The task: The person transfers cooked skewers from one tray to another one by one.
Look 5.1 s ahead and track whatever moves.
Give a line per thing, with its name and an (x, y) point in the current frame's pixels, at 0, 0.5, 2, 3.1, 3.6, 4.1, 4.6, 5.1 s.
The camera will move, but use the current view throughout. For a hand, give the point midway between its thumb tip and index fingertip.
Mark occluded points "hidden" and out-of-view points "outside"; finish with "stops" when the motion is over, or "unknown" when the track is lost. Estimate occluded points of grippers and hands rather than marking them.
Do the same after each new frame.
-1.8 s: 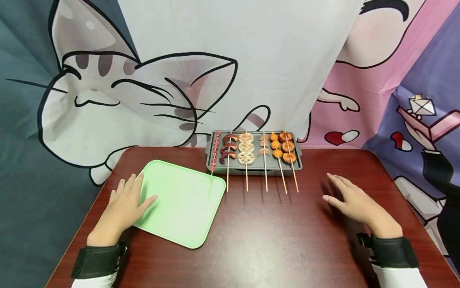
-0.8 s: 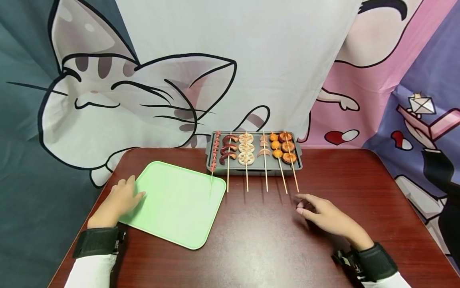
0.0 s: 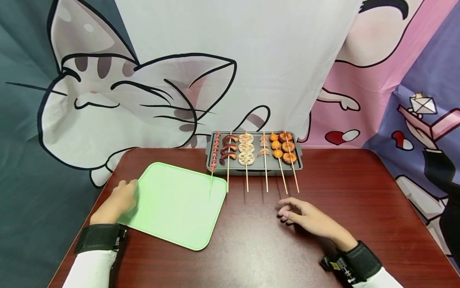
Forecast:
light green plastic tray: (176, 204) (183, 207) (208, 214) (223, 216) (231, 216) (241, 216) (248, 216) (250, 217)
left hand: (128, 188) (132, 193) (157, 203) (171, 208) (179, 209) (188, 210) (194, 212) (196, 212)
right hand: (274, 208) (266, 211) (253, 213) (268, 213) (276, 214) (285, 214) (291, 213) (292, 213)

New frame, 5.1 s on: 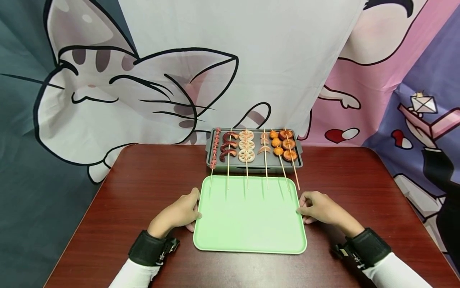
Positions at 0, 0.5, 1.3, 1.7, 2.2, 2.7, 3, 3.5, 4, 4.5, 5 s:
right hand: (292, 211) (293, 211) (294, 202) (294, 196) (295, 194) (294, 178) (289, 176) (288, 178) (288, 178) (291, 179) (292, 184)

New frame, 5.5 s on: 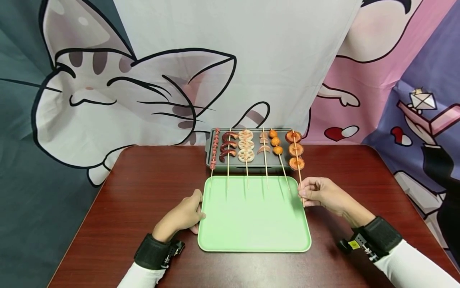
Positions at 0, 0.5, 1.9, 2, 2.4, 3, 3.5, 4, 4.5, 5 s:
brown mushroom skewer: (297, 159) (297, 169) (304, 201) (303, 204) (299, 209) (297, 212) stops
right hand: (293, 194) (296, 207) (307, 244) (306, 247) (304, 250) (301, 254) (303, 253) (301, 233) (291, 206) (285, 184)

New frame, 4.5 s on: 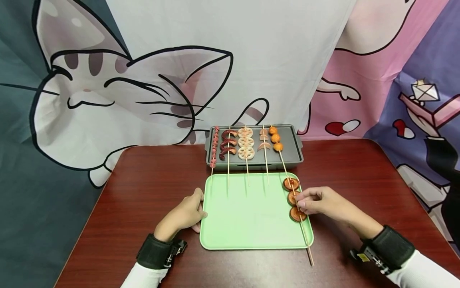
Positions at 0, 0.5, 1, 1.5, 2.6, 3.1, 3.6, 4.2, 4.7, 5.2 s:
orange meatball skewer: (278, 148) (278, 148) (278, 148) (277, 148) (278, 148) (282, 148) (284, 151) (285, 161) (290, 170) (291, 183)
right hand: (292, 204) (286, 181) (279, 173) (274, 176) (278, 177) (281, 181) (282, 189) (285, 201) (288, 212) (290, 227)

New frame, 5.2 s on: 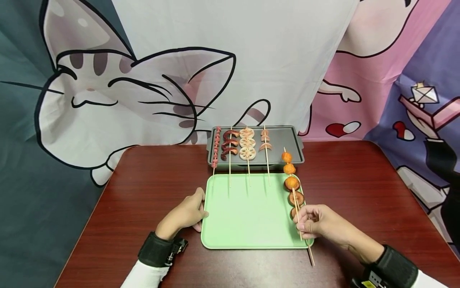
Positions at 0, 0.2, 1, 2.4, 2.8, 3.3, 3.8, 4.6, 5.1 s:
orange meatball skewer: (293, 183) (290, 189) (290, 205) (286, 209) (284, 205) stops
right hand: (291, 226) (290, 232) (293, 249) (289, 255) (289, 254) (290, 243) (284, 208) (270, 175) (265, 175)

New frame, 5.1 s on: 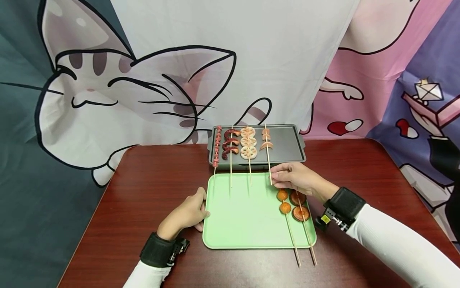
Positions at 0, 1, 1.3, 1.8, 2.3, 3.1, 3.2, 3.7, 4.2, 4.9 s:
pink shrimp skewer: (267, 147) (267, 147) (268, 146) (272, 150) (274, 157) (275, 176) (274, 179) (276, 191) (274, 203) (273, 208)
right hand: (266, 174) (263, 173) (264, 174) (268, 182) (269, 196) (272, 220) (273, 223) (275, 236) (276, 249) (275, 251)

